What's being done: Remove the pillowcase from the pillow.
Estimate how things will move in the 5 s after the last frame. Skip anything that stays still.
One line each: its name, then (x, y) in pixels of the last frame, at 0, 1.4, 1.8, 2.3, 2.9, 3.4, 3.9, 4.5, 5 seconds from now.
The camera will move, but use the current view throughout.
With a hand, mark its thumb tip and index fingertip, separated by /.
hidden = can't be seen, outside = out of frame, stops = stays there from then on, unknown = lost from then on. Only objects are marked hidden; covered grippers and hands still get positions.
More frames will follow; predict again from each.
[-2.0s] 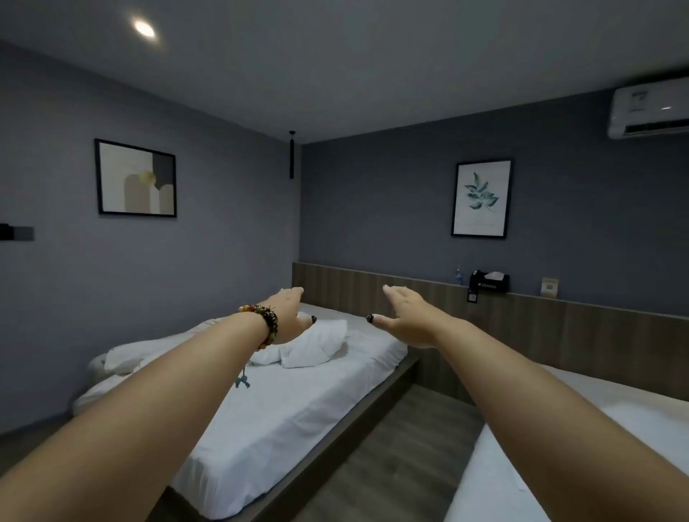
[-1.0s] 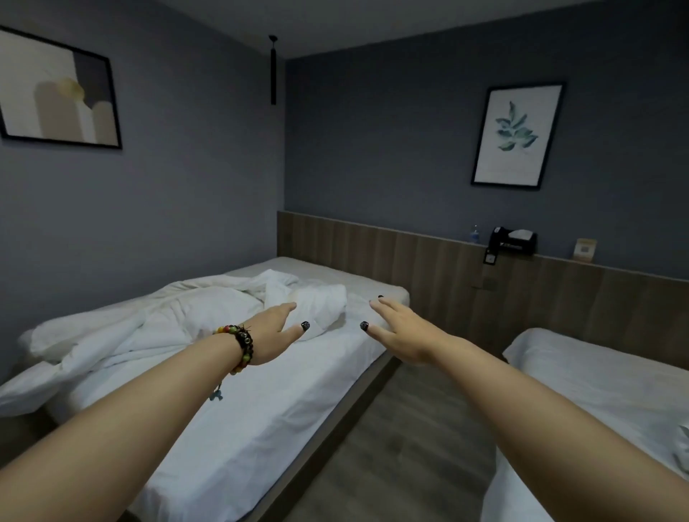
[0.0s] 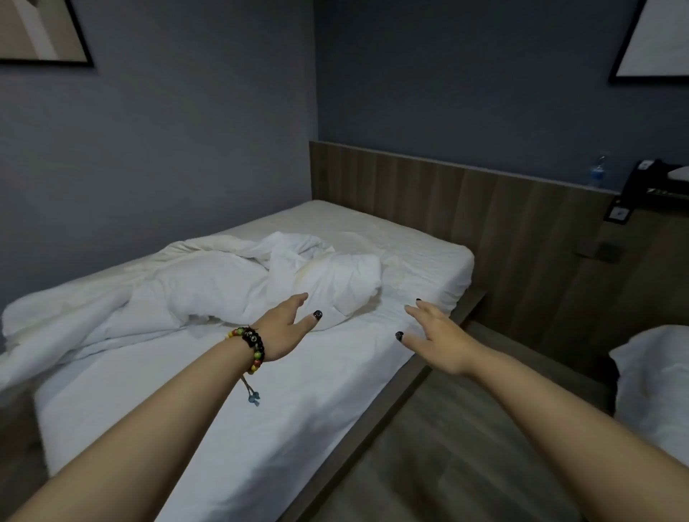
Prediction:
white duvet: (205, 288) (205, 288) (232, 305) (234, 299) (238, 297) (268, 278) (274, 264) (257, 280) (270, 268)
left hand: (318, 311)/(307, 290) (358, 251)/(334, 247) (334, 262)/(300, 262) (333, 270)/(322, 270) (362, 260)/(351, 256) (383, 236)/(377, 242) (403, 203)/(396, 206) (371, 259)/(366, 263) (387, 211)/(386, 218)
right hand: (397, 331)/(405, 302) (395, 230)/(392, 227) (368, 249)/(365, 247) (348, 254)/(338, 244) (365, 246)/(354, 247) (405, 193)/(399, 190) (400, 206)/(393, 200) (390, 200)/(385, 201) (408, 212)/(409, 226)

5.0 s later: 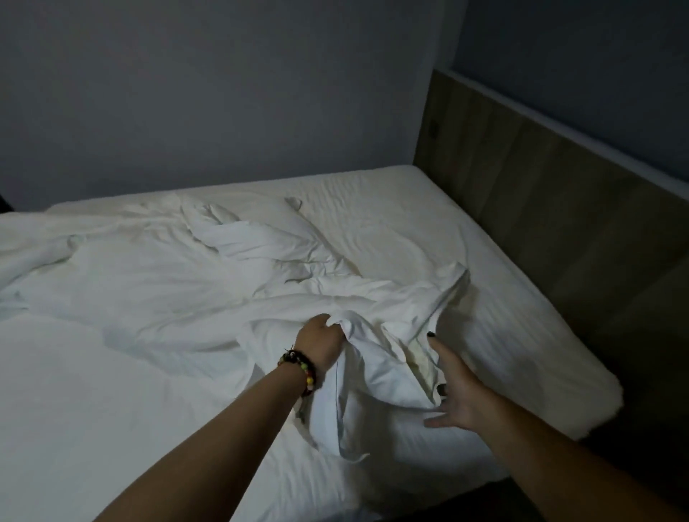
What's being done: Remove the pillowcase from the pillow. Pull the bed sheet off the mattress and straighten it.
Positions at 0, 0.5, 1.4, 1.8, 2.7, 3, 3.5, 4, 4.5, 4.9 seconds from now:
white duvet: (221, 280) (248, 267) (534, 200) (609, 205) (558, 242) (577, 245) (523, 302) (277, 273) stops
left hand: (347, 327)/(340, 340) (388, 270)/(382, 272) (629, 177)/(641, 181) (644, 190)/(615, 207) (542, 290)/(531, 287) (650, 321)/(616, 319) (619, 387)/(586, 363) outside/(482, 475) outside/(315, 500) outside/(158, 498)
right hand: (425, 337)/(415, 366) (427, 267)/(404, 289) (597, 161)/(587, 159) outside/(669, 212) (668, 238)/(649, 244) (676, 256)/(672, 262) (681, 340)/(673, 329) (538, 470)/(505, 417) (396, 509)/(367, 455) (269, 456)/(253, 422)

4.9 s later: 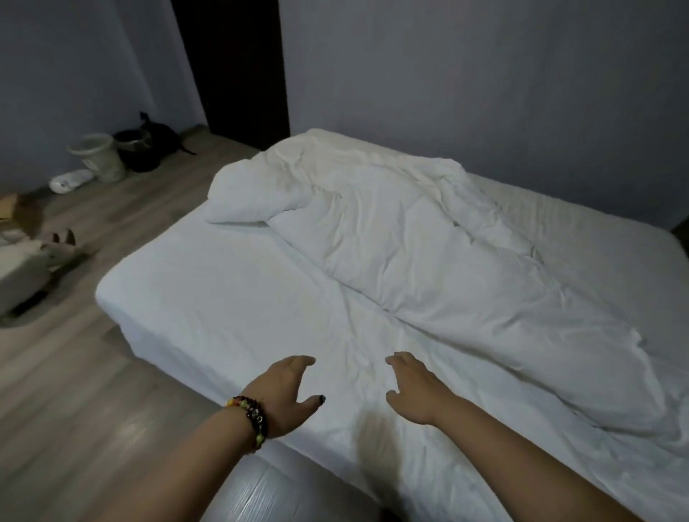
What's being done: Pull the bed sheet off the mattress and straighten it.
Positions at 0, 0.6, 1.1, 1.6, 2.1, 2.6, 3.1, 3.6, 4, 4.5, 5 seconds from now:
white duvet: (436, 264) (436, 264) (436, 264) (436, 264) (354, 215) (336, 207) (266, 198) (175, 216) (135, 267) (75, 283) (42, 236)
left hand: (324, 389)/(315, 351) (177, 296)/(186, 272) (228, 249)/(236, 235) (256, 272)/(262, 263) (268, 267)/(269, 263) (265, 248)/(262, 251) (191, 256)/(167, 250) (129, 277)/(145, 293) (94, 259)/(117, 254) outside outside/(18, 271)
right hand: (390, 387)/(387, 355) (226, 311)/(242, 287) (289, 291)/(308, 288) (299, 281)/(318, 270) (319, 263)/(321, 262) (288, 282)/(283, 280) (181, 292)/(215, 250) (141, 276)/(148, 276) (85, 328)/(77, 327) outside/(30, 274) (12, 267)/(17, 259)

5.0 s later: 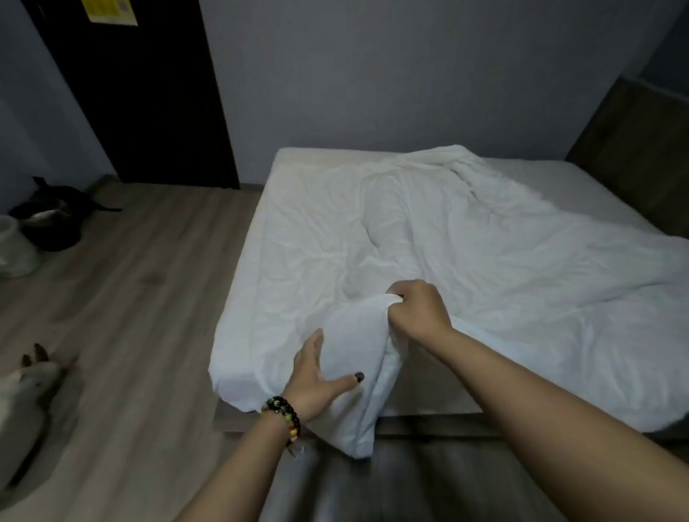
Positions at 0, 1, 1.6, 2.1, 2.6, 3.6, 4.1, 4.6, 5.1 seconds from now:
white duvet: (447, 264) (414, 263) (429, 189) (265, 171) (150, 174) (57, 104) (33, 94) (47, 110) (427, 287)
left hand: (360, 379)/(322, 334) (336, 270)/(350, 266) (366, 239)/(365, 236) (273, 263)/(280, 281) (235, 255)/(242, 260) (136, 176)/(144, 184) (107, 213)/(103, 214) (115, 240)/(115, 240) (110, 188)/(136, 181)
right hand: (400, 310)/(382, 306) (352, 376)/(391, 364) (340, 312)/(344, 312) (271, 269)/(288, 289) (196, 322)/(205, 331) (118, 238)/(138, 265) (51, 245)/(56, 250) (59, 307)/(62, 309) (104, 204)/(131, 207)

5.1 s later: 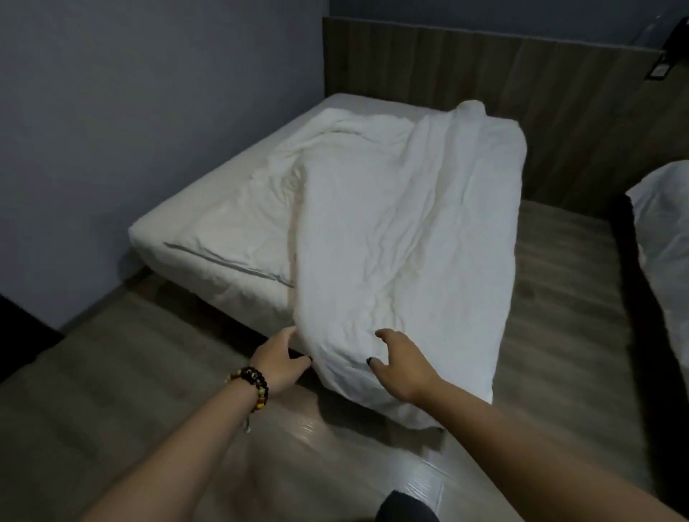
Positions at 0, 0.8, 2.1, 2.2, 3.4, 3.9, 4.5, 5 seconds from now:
white duvet: (371, 231) (371, 231) (371, 231) (371, 231) (230, 147) (185, 137) (110, 140) (131, 152)
left hand: (312, 355)/(295, 326) (267, 279)/(248, 258) (179, 210)/(170, 206) (180, 211)/(172, 209) (165, 189)/(167, 193) (117, 170)/(122, 180) (46, 157)/(54, 157) (54, 189)/(56, 194)
right hand: (369, 356)/(379, 329) (306, 261)/(309, 241) (203, 203)/(216, 195) (201, 199)/(214, 192) (190, 201)/(185, 204) (139, 199)/(142, 199) (65, 187)/(75, 189) (58, 214)/(56, 213)

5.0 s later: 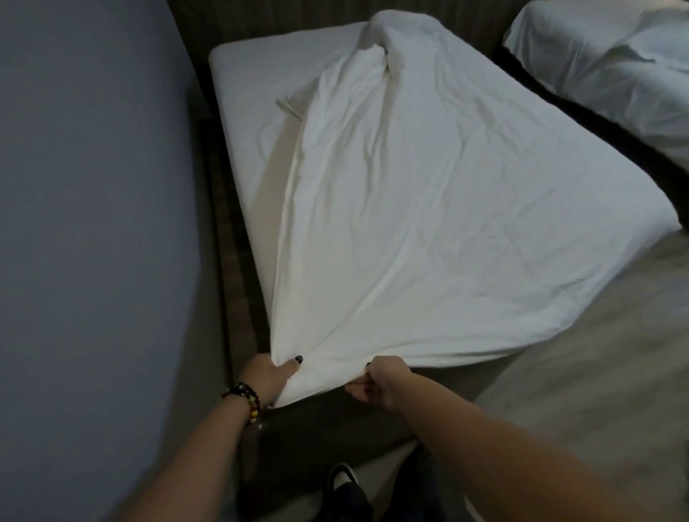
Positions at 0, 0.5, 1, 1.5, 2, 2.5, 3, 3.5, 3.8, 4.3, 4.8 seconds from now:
white duvet: (447, 199) (437, 184) (434, 196) (434, 196) (434, 196) (434, 196) (434, 196) (434, 196) (434, 196) (434, 196) (442, 178)
left hand: (300, 357)/(294, 365) (282, 361)/(277, 368) (377, 255)/(345, 236) (449, 199)/(421, 178) (416, 192)/(390, 174) (270, 202)/(255, 193) (260, 162)/(251, 152) (268, 133)/(266, 130) (267, 114)/(266, 112) (280, 84)/(280, 77) (308, 82)/(305, 89)
right hand: (368, 375)/(358, 377) (365, 316)/(373, 307) (427, 240)/(424, 225) (506, 202)/(500, 187) (477, 187)/(471, 173) (305, 203)/(315, 194) (292, 154)/(304, 147) (297, 138)/(316, 136) (295, 109)/(313, 105) (307, 95)/(326, 96) (314, 96)/(337, 99)

